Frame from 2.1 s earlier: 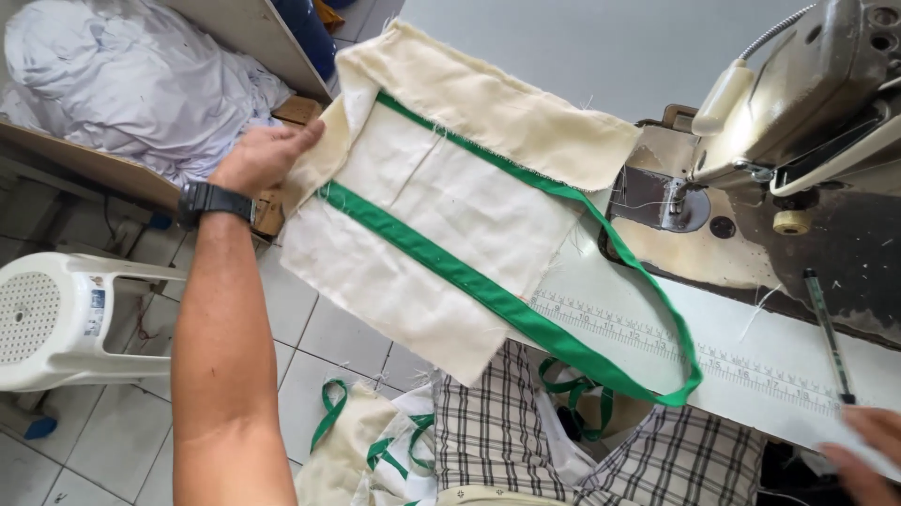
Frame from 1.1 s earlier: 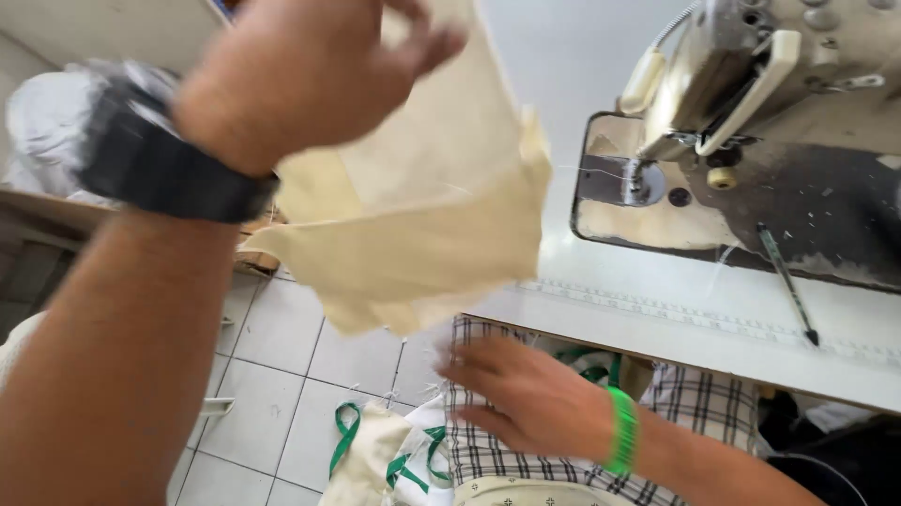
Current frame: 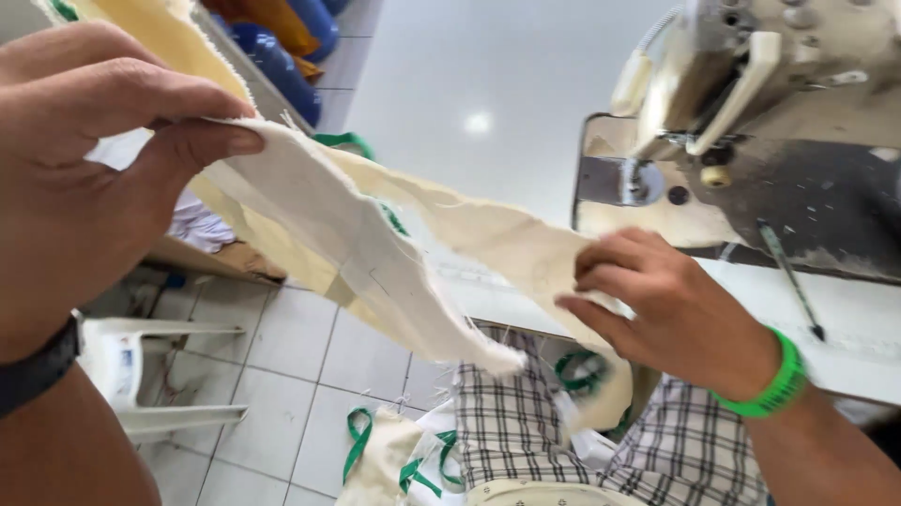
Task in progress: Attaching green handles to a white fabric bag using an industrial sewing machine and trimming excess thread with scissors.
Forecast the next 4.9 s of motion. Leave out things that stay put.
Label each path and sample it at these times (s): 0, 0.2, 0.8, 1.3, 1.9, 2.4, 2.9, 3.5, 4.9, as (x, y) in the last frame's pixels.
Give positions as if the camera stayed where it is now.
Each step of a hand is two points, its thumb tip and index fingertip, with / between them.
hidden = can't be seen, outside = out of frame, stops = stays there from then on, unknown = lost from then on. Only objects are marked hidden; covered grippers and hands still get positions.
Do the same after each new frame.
cream and white fabric bag with green handles: (345, 232) (341, 267) (306, 254) (278, 236) (522, 308) (514, 320) (421, 243) (473, 186) (469, 183)
left hand: (267, 112)/(244, 100) (256, 174)/(222, 159) (254, 243)/(251, 241) (237, 260)/(203, 274) (407, 262)/(386, 260) (348, 291)/(348, 277) unknown
right hand: (562, 313)/(579, 303) (577, 414)/(589, 368) (431, 398)/(436, 380) (490, 343)/(491, 320) (661, 269)/(698, 289) (628, 299)/(622, 258) (518, 307)/(536, 288) (576, 300)/(581, 285) (583, 299)/(584, 283)

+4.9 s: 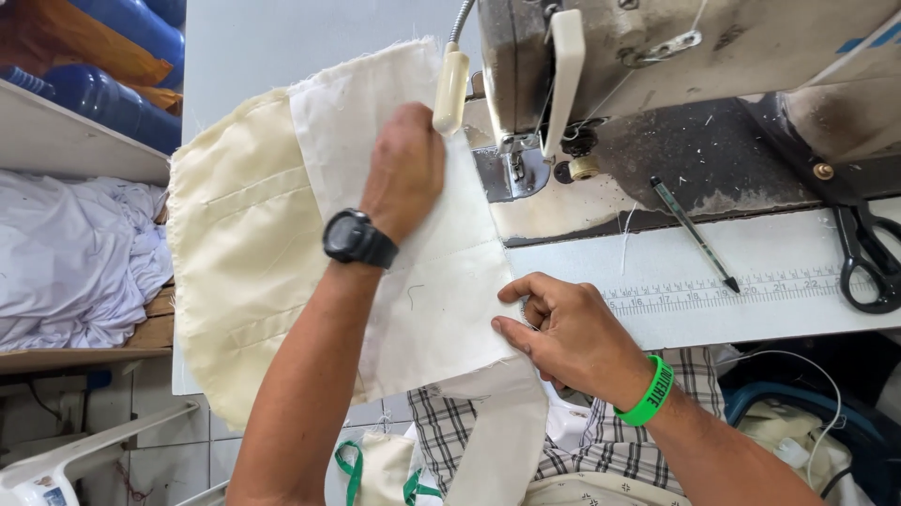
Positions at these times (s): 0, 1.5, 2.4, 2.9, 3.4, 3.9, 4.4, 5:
cream and white fabric bag with green handles: (345, 232) (371, 287) (366, 288) (363, 299) stops
large black scissors: (831, 186) (831, 186) (831, 186) (831, 186) (831, 186) (831, 186) (822, 180) (651, 409)
left hand: (436, 129)/(433, 123) (459, 235)/(480, 197) (449, 205)/(456, 210) (491, 305)/(500, 289) (461, 276)/(455, 247) (467, 253)/(479, 215) (443, 273)/(456, 259) (494, 300)/(486, 308)
right hand: (508, 325)/(506, 302) (554, 315)/(564, 325) (610, 430)/(629, 445) outside outside/(703, 505) (836, 292)/(862, 255) (863, 273)/(882, 224) (737, 442)/(693, 452)

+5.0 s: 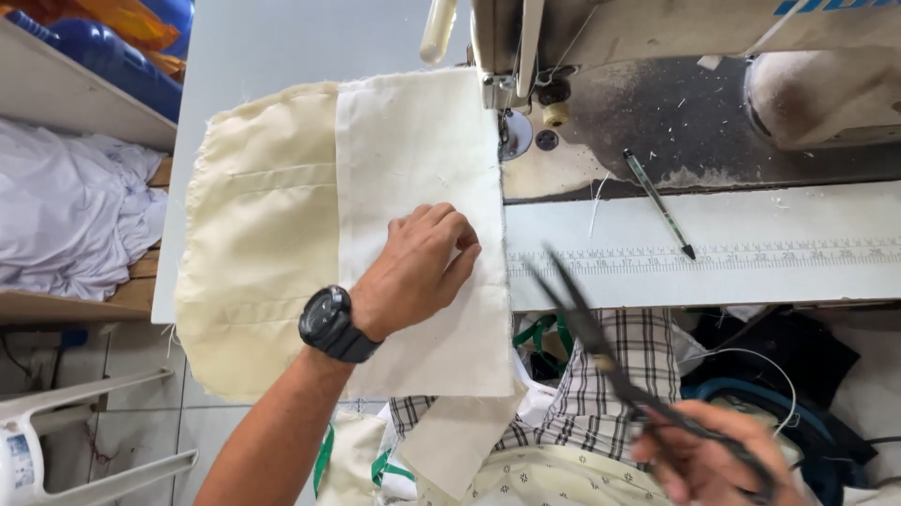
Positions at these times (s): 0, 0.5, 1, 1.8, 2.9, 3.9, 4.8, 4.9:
large black scissors: (614, 375) (546, 328) (607, 334) (606, 334) (606, 341) (637, 329) (795, 191) (798, 194)
left hand: (472, 246)/(464, 254) (472, 258)/(466, 266) (441, 246)/(429, 190) (431, 210)/(457, 202) (445, 233)/(467, 229) (209, 375)/(195, 392) (512, 246)/(490, 158) (510, 237)/(488, 149)
right hand: (690, 408)/(650, 418) (618, 381)/(587, 367) (680, 400)/(647, 374) (671, 404)/(646, 372) (672, 414)/(650, 374) (716, 409)/(679, 376) (806, 267)/(817, 247) (807, 271)/(816, 251)

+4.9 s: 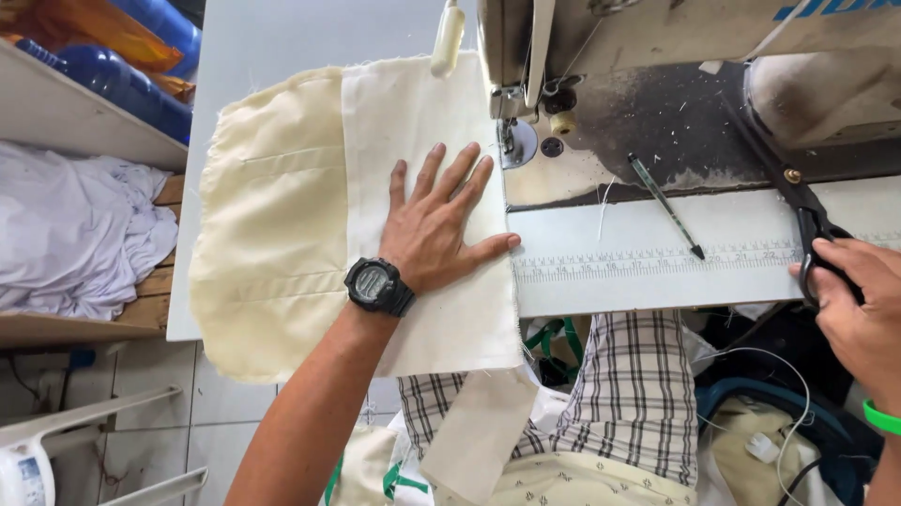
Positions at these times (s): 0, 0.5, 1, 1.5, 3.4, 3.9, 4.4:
cream and white fabric bag with green handles: (352, 222) (361, 209) (365, 193) (377, 156) stops
left hand: (516, 242)/(490, 156) (460, 194)/(461, 138) (513, 222)/(497, 132) (522, 181)/(500, 130) (521, 180)/(506, 121) (522, 185)/(504, 132) (518, 178)/(496, 134)
right hand: (813, 266)/(821, 245) (745, 295)/(753, 263) (506, 283)/(520, 241) (511, 246)/(526, 206) unknown

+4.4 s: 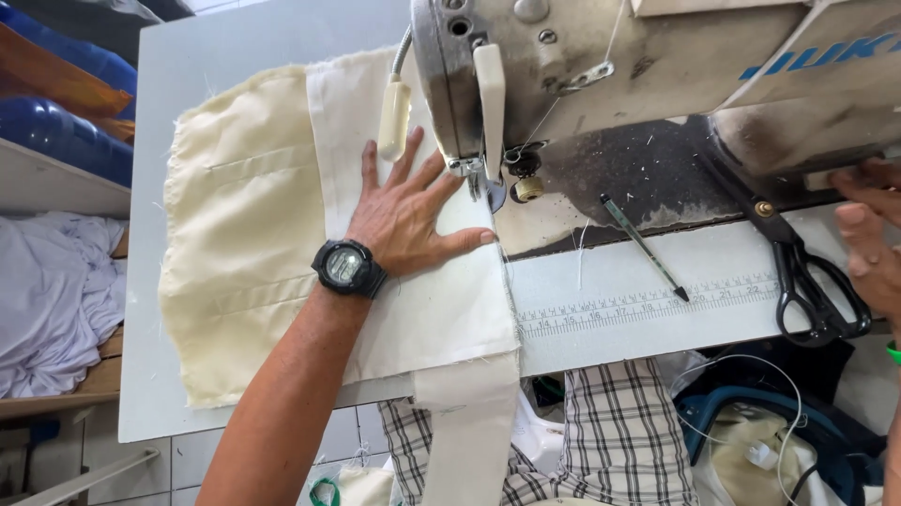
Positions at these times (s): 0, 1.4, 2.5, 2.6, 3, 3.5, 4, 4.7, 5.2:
ballpoint pen with black tip: (645, 247) (645, 247) (645, 247) (645, 247) (645, 247) (649, 241) (645, 293) (582, 314) (567, 304)
left hand: (489, 234)/(462, 182) (483, 345)/(497, 339) (497, 344)/(504, 337) (497, 343)/(504, 333) (498, 332)/(502, 326) (497, 348)/(505, 342) (497, 346)/(504, 342) (495, 347)/(510, 337) (496, 347)/(510, 337)
right hand: (839, 257)/(839, 191) (505, 426)/(526, 442) (509, 416)/(521, 428) (509, 417)/(524, 432) (512, 418)/(522, 431) (645, 259)/(654, 231) (606, 307)/(609, 300) (514, 297)/(524, 309) (508, 290)/(530, 327)

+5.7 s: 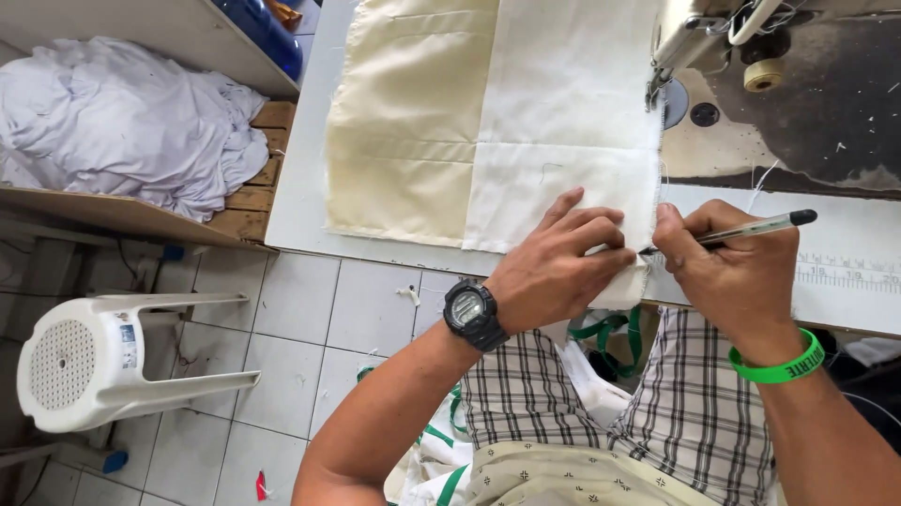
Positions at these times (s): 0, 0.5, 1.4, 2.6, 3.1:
ballpoint pen with black tip: (728, 233) (731, 232) (889, 188) stops
left hand: (621, 268)/(632, 263) (623, 265)/(636, 260) (620, 256)/(629, 252) (627, 221)/(640, 153) (636, 206)/(641, 146)
right hand: (663, 209)/(672, 255) (677, 206)/(684, 250) (696, 281)/(708, 252) (607, 277)/(639, 286) (614, 267)/(654, 286)

